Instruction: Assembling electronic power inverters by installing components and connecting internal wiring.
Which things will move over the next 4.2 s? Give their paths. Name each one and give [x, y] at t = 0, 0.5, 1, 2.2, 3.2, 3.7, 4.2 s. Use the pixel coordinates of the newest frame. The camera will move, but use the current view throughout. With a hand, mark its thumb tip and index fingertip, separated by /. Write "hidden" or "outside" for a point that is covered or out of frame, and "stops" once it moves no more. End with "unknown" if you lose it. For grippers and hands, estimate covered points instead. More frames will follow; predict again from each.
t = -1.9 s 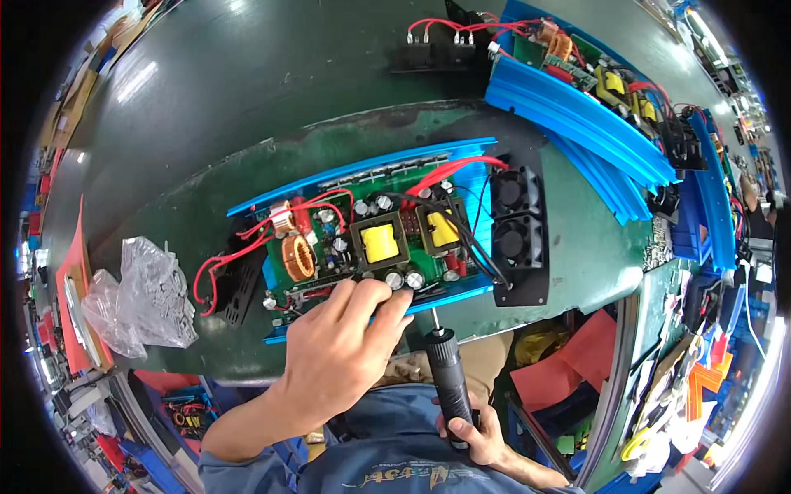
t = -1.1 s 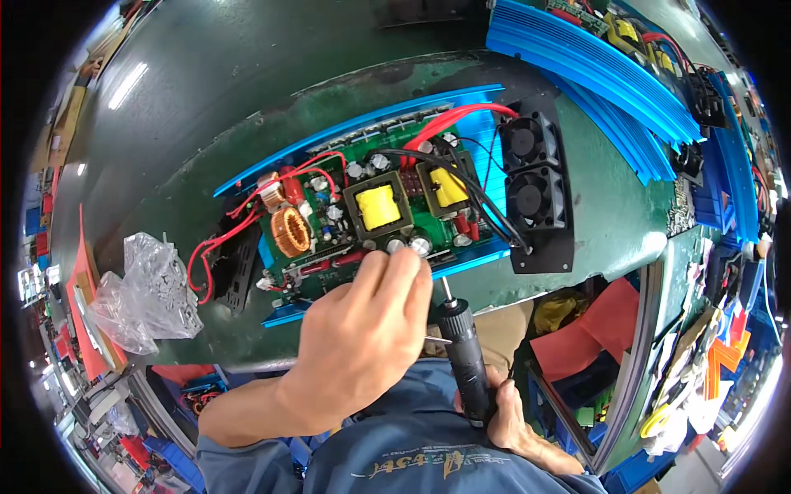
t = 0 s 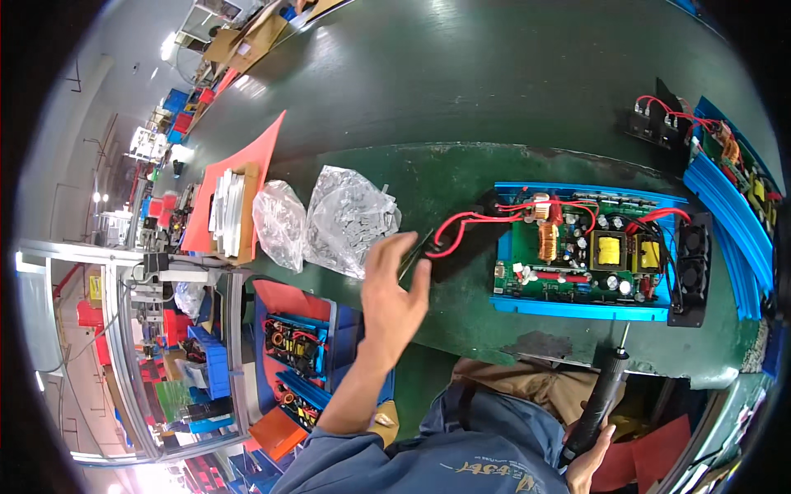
black electric screwdriver: [599, 398] [593, 407] [556, 382] [553, 373] [556, 372] [568, 388] [565, 396]
small metal clip: hidden hidden hidden [574, 267] [577, 270] [595, 295] hidden
left hand: [415, 259]/[407, 238] [383, 195]/[375, 179] [345, 176]/[343, 170] [567, 259]/[578, 258] [571, 267]/[575, 265] [577, 296]/[580, 289] [560, 319]/[576, 299]
right hand: [613, 425]/[582, 405] [605, 431]/[573, 417] [569, 418]/[558, 398] [563, 411]/[547, 391] [560, 413]/[557, 391] [597, 406]/[551, 405] [592, 416]/[541, 417]

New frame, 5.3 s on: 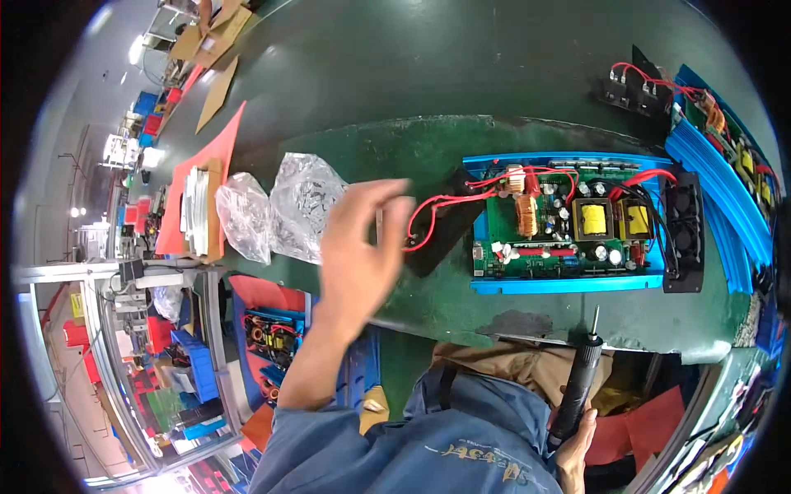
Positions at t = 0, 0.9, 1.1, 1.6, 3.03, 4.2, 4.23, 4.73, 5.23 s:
black electric screwdriver: [577, 385] [527, 361] [529, 361] [531, 356] [536, 390] [521, 374] [521, 372] [534, 371] [513, 368]
small metal clip: hidden hidden [484, 214] [546, 253] [559, 277] hidden hidden hidden hidden
left hand: [396, 208]/[394, 188] [334, 181]/[329, 163] [466, 207]/[468, 181] [532, 250]/[534, 241] [525, 285]/[541, 277] [298, 231]/[296, 223] [304, 230]/[301, 221] [326, 210]/[327, 203] [506, 258]/[507, 251]
right hand: [596, 410]/[561, 392] [542, 399]/[528, 381] [543, 398]/[531, 375] [545, 393]/[529, 371] [572, 401]/[506, 398] [543, 403]/[525, 387] [544, 401]/[526, 385] [549, 399]/[532, 379] [531, 405]/[519, 384]

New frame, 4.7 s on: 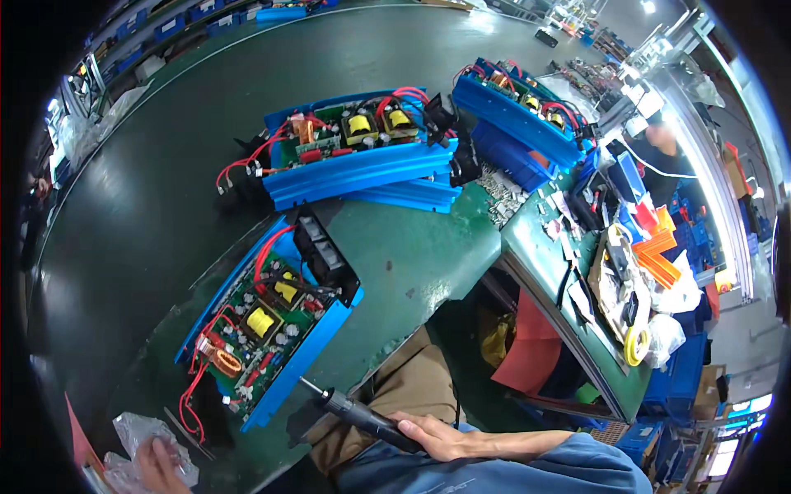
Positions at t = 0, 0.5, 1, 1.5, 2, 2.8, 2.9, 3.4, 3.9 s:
black electric screwdriver: [368, 420] [348, 435] [335, 434] [332, 432] [348, 444] [357, 443] stops
small metal clip: hidden [250, 391] [233, 386] [249, 385] [264, 389] [268, 386] [267, 386] [265, 387] hidden
left hand: [151, 446]/[150, 439] [235, 394]/[233, 389] [229, 393]/[223, 384] [238, 394]/[232, 386] [252, 399]/[247, 394] [258, 402]/[255, 392] [258, 403]/[254, 393] [259, 405]/[254, 394] [265, 424]/[258, 401]
right hand: [397, 424]/[379, 423] [386, 442]/[371, 437] [372, 446]/[357, 435] [369, 442]/[352, 436] [382, 434]/[367, 464] [388, 434]/[371, 464] [390, 435]/[372, 465] [389, 430]/[372, 461] [388, 441]/[372, 459]

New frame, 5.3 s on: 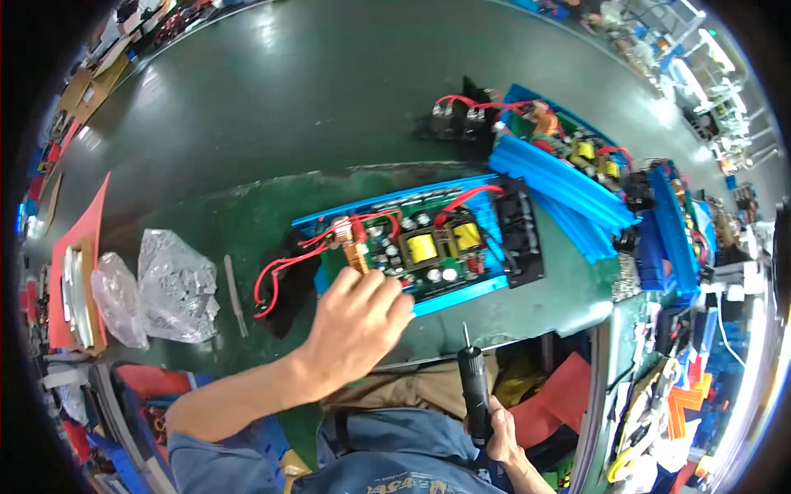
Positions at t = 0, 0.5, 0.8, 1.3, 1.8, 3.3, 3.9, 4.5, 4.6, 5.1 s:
blue power inverter with open circuit board: [408, 251] [355, 174] [282, 96] [143, 140] stops
black electric screwdriver: [475, 393] [542, 319] [561, 297] stops
blue power inverter with open circuit board: [569, 163] [569, 163] [569, 163] [569, 163] [567, 164] [391, 270] [364, 269] [367, 269] [366, 269] [374, 269]
black dual-fan end panel: hidden [650, 199] [650, 199] [650, 199] [642, 193] [345, 375] [251, 295] [257, 301] [257, 298] [262, 267]
left hand: [394, 322]/[394, 305] [288, 215]/[276, 196] [233, 124]/[229, 109] [565, 160]/[564, 145] [568, 194]/[575, 175] [334, 268]/[323, 264] [328, 224]/[344, 203] [327, 223]/[342, 208] [332, 221]/[345, 208] [272, 241]/[253, 215]
right hand: [490, 413]/[464, 405] [537, 353]/[560, 327] [427, 398]/[433, 388] [374, 378]/[380, 377] [419, 366]/[408, 379] [417, 390]/[427, 351] [489, 288]/[499, 261] [480, 240]/[482, 240] [502, 236]/[502, 238] [496, 242]/[494, 231]

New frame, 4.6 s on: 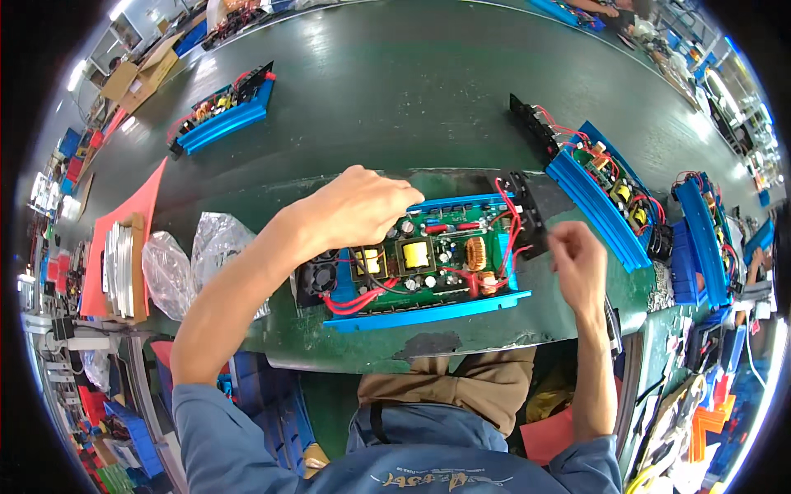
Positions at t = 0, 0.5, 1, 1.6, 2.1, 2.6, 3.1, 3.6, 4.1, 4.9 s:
blue power inverter with open circuit board: [424, 259] [432, 260] [432, 260] [432, 260] [432, 260] [432, 260] [426, 262] [435, 262] [443, 249] [443, 249]
metal tweezers: [294, 267] [294, 267] [294, 267] [294, 267] [294, 267] [294, 267] [294, 267] [294, 267] [294, 267] [293, 313]
black dual-fan end panel: [316, 279] [326, 249] [336, 248] [317, 274] [349, 329] [328, 243] [332, 244] [366, 216] [355, 223] [355, 223]
left hand: [394, 214]/[407, 203] [340, 225]/[320, 201] [341, 254]/[319, 214] [338, 281]/[297, 230] [351, 316]/[359, 313] [346, 262]/[311, 215] [341, 260]/[330, 224] [368, 236]/[356, 180] [290, 305]/[285, 288] [289, 333]/[283, 327]
right hand: [549, 239]/[549, 241] [543, 245]/[541, 235] [558, 234]/[565, 221] [568, 255]/[576, 237] [357, 283]/[311, 263] [389, 272]/[383, 258] [477, 320]/[467, 296] [496, 318]/[471, 296] [453, 328]/[436, 306] [299, 291]/[280, 279]

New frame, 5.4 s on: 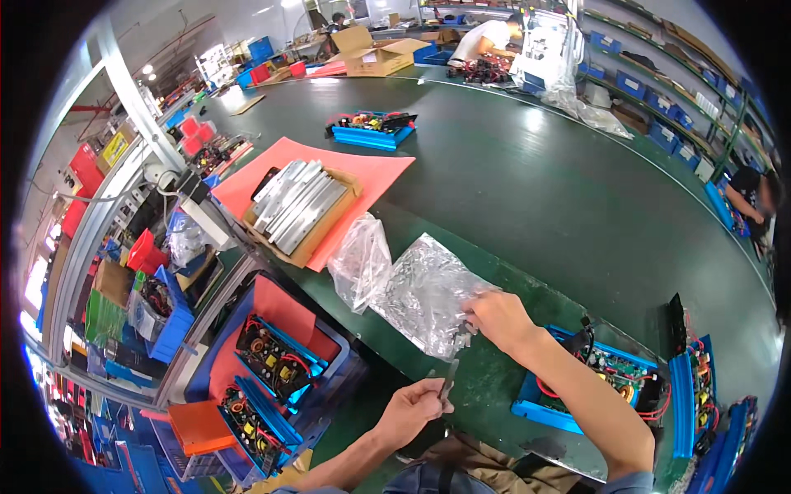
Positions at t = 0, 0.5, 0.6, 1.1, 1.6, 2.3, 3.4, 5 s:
black electric screwdriver: [650, 459] [650, 459] [650, 459] [650, 459] [650, 459] [529, 484] stops
metal tweezers: [447, 385] [466, 400] [464, 402] [579, 420] [590, 417] [588, 404] [611, 416] [545, 418]
small metal clip: hidden [482, 337] [504, 364] [580, 442] [582, 424] hidden hidden hidden
left hand: [438, 398]/[448, 390] [465, 425]/[472, 422] [471, 414]/[478, 416] [558, 422]/[557, 408] [565, 413]/[567, 406] [578, 394]/[583, 385] [569, 417]/[580, 411] [495, 419]/[496, 403]
right hand: [469, 320]/[468, 308] [488, 340]/[493, 330] [513, 372]/[515, 354] [586, 449]/[583, 439] [633, 465]/[645, 455] outside outside outside

